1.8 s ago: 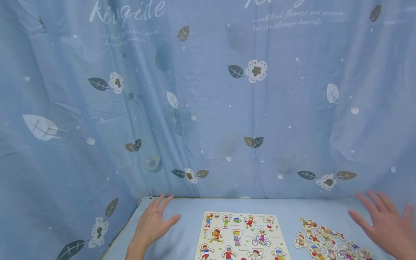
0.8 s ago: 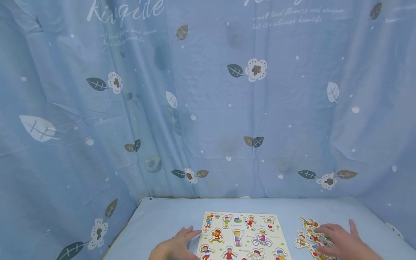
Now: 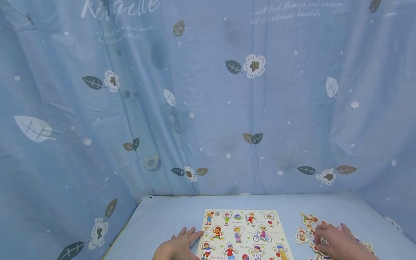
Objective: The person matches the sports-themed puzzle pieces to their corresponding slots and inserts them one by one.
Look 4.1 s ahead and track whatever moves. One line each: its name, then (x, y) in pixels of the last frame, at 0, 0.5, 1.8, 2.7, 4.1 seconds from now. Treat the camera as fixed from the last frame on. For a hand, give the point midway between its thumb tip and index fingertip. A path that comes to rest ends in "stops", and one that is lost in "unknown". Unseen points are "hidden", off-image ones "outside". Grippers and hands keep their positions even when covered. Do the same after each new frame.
table tennis player puzzle piece: (317, 249) (316, 250) (283, 251) stops
right hand: (315, 249) (308, 241) (278, 248) (281, 257) (279, 259)

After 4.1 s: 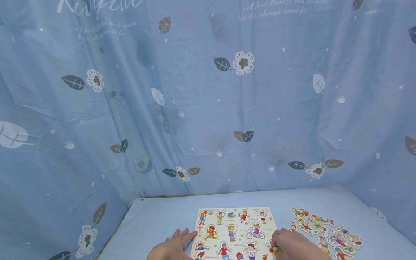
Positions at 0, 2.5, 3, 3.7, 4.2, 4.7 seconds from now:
running child puzzle piece: (300, 213) hidden hidden (297, 211) (297, 211) (292, 209)

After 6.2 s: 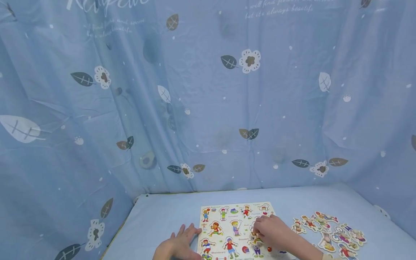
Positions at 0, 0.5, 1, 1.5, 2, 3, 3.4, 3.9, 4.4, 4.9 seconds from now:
running child puzzle piece: (256, 239) (255, 245) (254, 245) (253, 246) (242, 233) (216, 227) stops
right hand: (255, 237) (254, 243) (253, 249) (252, 249) (241, 239) (215, 229) (213, 230) (212, 231) (212, 229) (221, 223)

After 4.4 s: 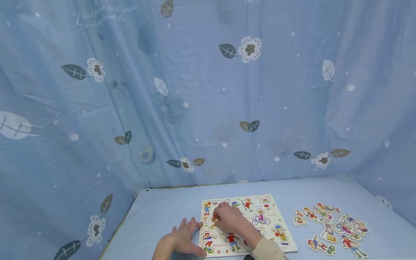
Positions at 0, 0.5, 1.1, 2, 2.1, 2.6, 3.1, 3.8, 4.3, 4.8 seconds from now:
right hand: (213, 223) (223, 217) (247, 210) (291, 208) (293, 209) (296, 217) (296, 218) (295, 217) (294, 217) (292, 216)

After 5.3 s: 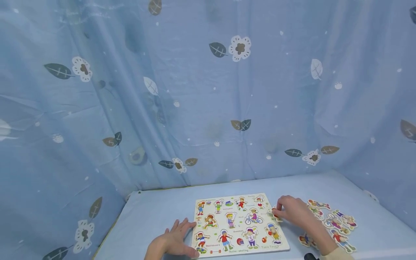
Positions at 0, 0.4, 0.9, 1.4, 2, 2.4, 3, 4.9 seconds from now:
small child athlete puzzle piece: (276, 214) (266, 208) (261, 202) stops
red-shirted soccer player puzzle piece: (314, 210) (314, 210) (314, 210) (314, 210) (314, 210) (314, 210) (314, 210) (303, 210)
right hand: (274, 214) (265, 209) (260, 204) (258, 201) (259, 203) (263, 204) (267, 207) (301, 210)

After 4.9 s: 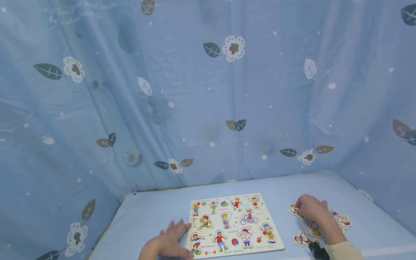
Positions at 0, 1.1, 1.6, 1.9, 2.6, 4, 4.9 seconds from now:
red-shirted soccer player puzzle piece: (296, 210) (295, 210) (290, 208) (282, 207) (254, 198) (237, 204) (236, 203)
right hand: (296, 210) (294, 209) (289, 208) (281, 208) (254, 198) (239, 210) (237, 206)

